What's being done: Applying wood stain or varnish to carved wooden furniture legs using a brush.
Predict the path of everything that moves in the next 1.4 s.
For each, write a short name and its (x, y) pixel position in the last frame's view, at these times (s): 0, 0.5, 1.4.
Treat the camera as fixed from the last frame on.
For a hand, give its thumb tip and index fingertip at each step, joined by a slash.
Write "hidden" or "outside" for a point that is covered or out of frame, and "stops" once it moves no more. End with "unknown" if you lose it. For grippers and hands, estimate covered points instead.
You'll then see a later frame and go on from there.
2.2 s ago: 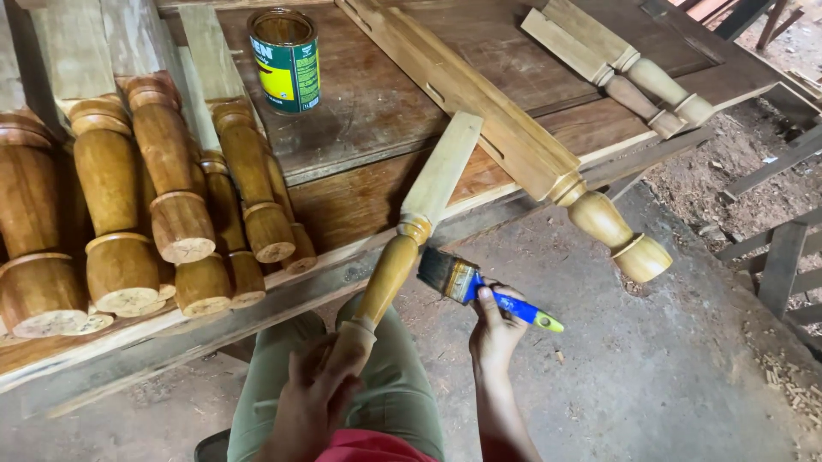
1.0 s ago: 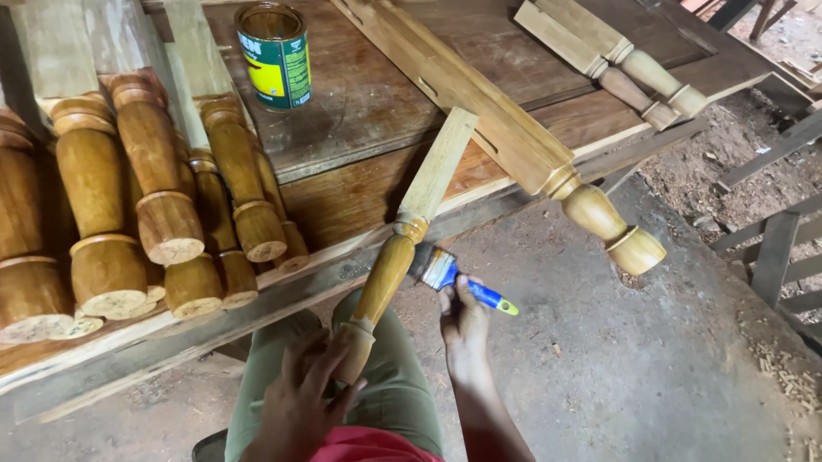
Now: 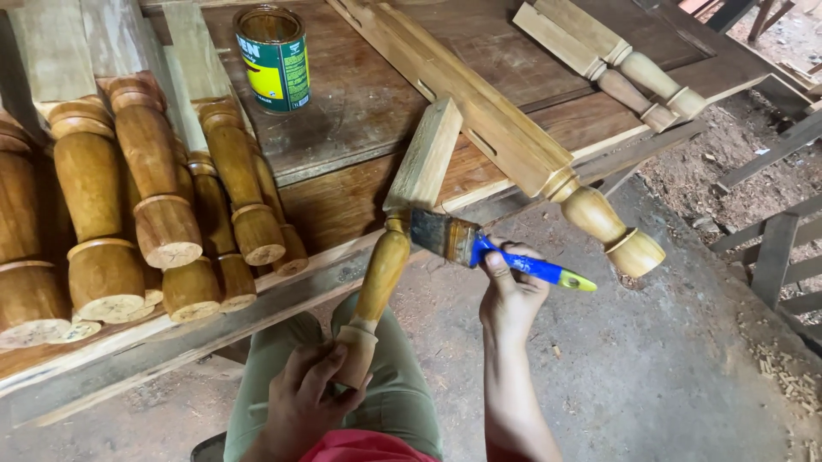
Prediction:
blue-handled paintbrush: (493, 253) (465, 277) (477, 245)
left hand: (365, 378)/(339, 353) (364, 382)/(322, 349) (352, 384)/(350, 356)
right hand: (489, 256)/(505, 249) (459, 279)/(471, 272) (469, 243)/(482, 236)

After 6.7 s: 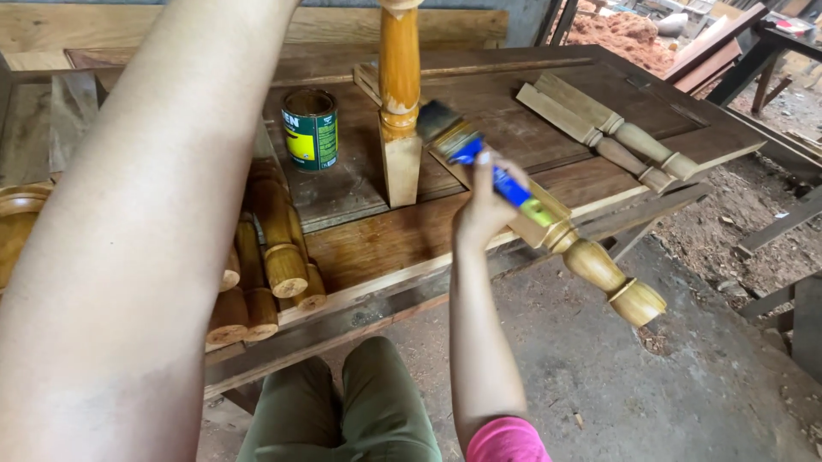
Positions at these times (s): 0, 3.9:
blue-handled paintbrush: (483, 160) (481, 126)
left hand: (259, 40)/(245, 22) outside
right hand: (488, 165)/(497, 168) (495, 129)/(499, 136)

